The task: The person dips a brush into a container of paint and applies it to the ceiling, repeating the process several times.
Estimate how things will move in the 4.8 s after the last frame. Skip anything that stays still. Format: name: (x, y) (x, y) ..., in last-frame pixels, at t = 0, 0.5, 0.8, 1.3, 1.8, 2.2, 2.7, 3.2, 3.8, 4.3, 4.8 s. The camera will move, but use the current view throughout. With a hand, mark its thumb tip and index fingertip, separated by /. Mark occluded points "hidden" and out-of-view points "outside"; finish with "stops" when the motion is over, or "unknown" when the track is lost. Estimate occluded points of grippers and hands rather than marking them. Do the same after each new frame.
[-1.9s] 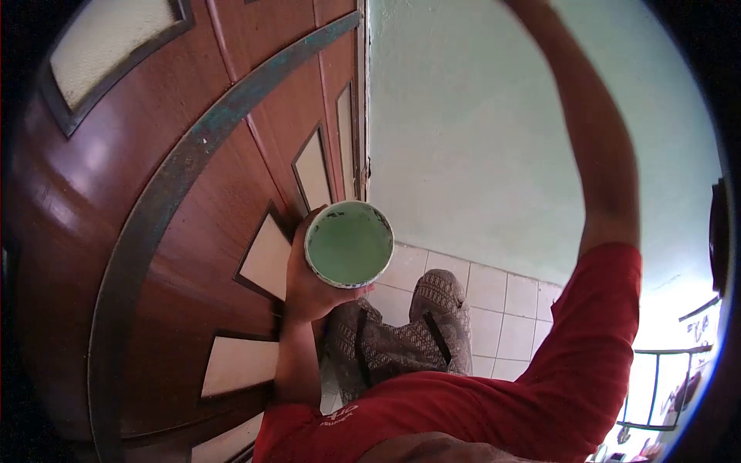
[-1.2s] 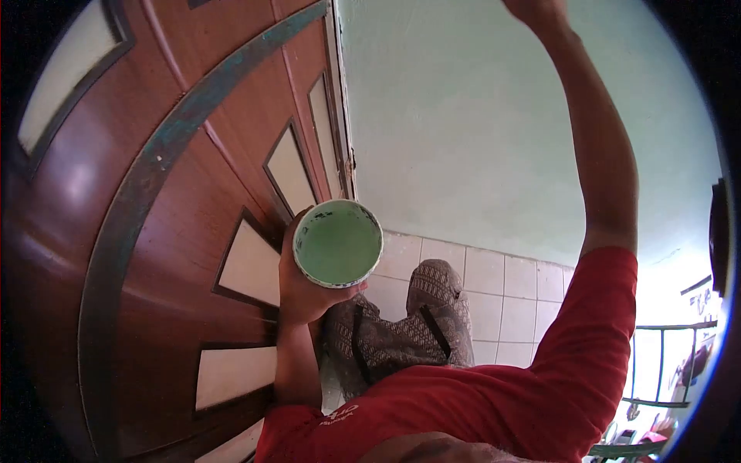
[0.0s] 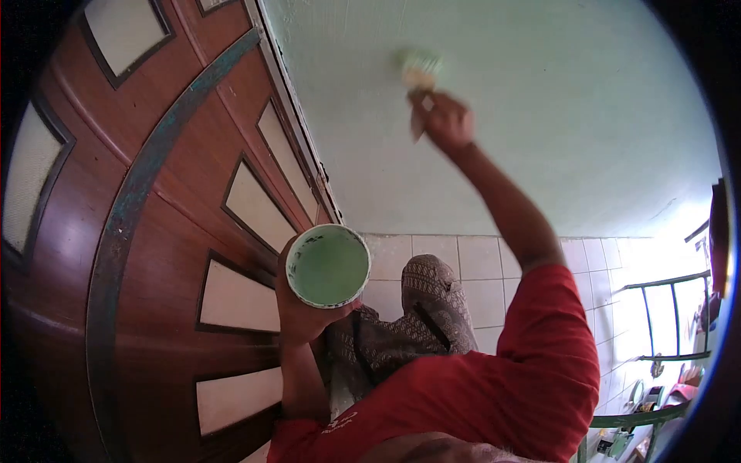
round tub of green paint: (328, 266) (326, 271) (331, 270) (316, 301) (331, 279) (327, 287) (326, 287) (320, 285) stops
paintbrush with wooden handle: (419, 86) (524, 6) (422, 49) (431, 97) (389, 160) (486, 49) (378, 113) (355, 139) (333, 166) (304, 9) (322, 81)
left hand: (358, 304)/(310, 238) (358, 311)/(306, 246) (362, 308)/(311, 243) (353, 335)/(290, 275) (362, 316)/(308, 251) (359, 323)/(301, 263) (359, 323)/(299, 260) (350, 321)/(290, 254) stops
right hand: (419, 105)/(415, 99) outside/(525, 4) (423, 63)/(424, 59) (441, 102)/(437, 96) (391, 176)/(383, 171) (492, 58)/(493, 51) (378, 133)/(376, 128) outside (336, 170)/(335, 169) (309, 24)/(301, 18) (318, 83)/(318, 79)

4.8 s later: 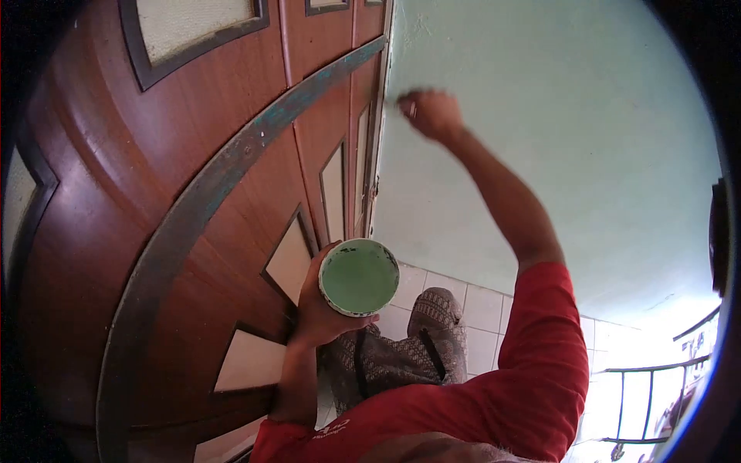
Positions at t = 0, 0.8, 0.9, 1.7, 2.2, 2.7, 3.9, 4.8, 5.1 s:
round tub of green paint: (359, 277) (357, 279) (357, 280) (363, 275) (403, 258) (396, 264) (397, 265) (389, 267) (381, 269)
paintbrush with wooden handle: (404, 105) (400, 207) (408, 185) (442, 193) (489, 126) (566, 88) (510, 111) (452, 123) (435, 142)
left hand: (378, 319)/(343, 247) (376, 318)/(340, 250) (377, 318)/(340, 249) (382, 315)/(350, 248) (416, 300)/(395, 227) (410, 305)/(384, 234) (411, 310)/(385, 233) (405, 314)/(376, 229) (395, 317)/(365, 236)
right hand: (401, 106)/(400, 103) (401, 219)/(397, 215) (413, 193)/(407, 190) (447, 199)/(443, 195) (488, 138)/(493, 132) (568, 94)/(572, 91) (511, 123)/(513, 117) (448, 142)/(451, 136) (439, 147)/(437, 145)

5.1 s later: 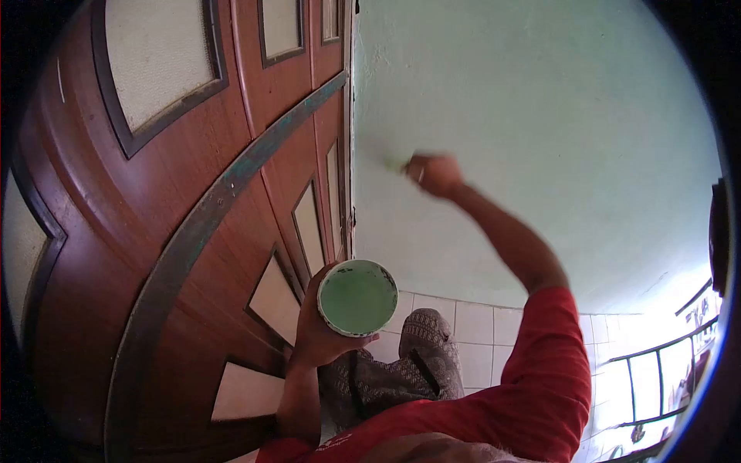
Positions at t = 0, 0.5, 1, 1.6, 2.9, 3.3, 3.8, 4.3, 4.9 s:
round tub of green paint: (358, 297) (365, 296) (364, 300) (352, 316) hidden (367, 304) (387, 226) (406, 135) (426, 134)
paintbrush with wooden handle: (405, 168) (410, 67) (388, 68) (371, 205) hidden (441, 247) (472, 296) (493, 257) (548, 284)
left hand: (375, 341)/(341, 268) (381, 337)/(350, 263) (380, 340)/(349, 266) (372, 356)/(335, 285) unknown
right hand: (409, 172)/(407, 171) (414, 80)/(413, 70) (387, 64)/(390, 58) (377, 217)/(374, 212) unknown

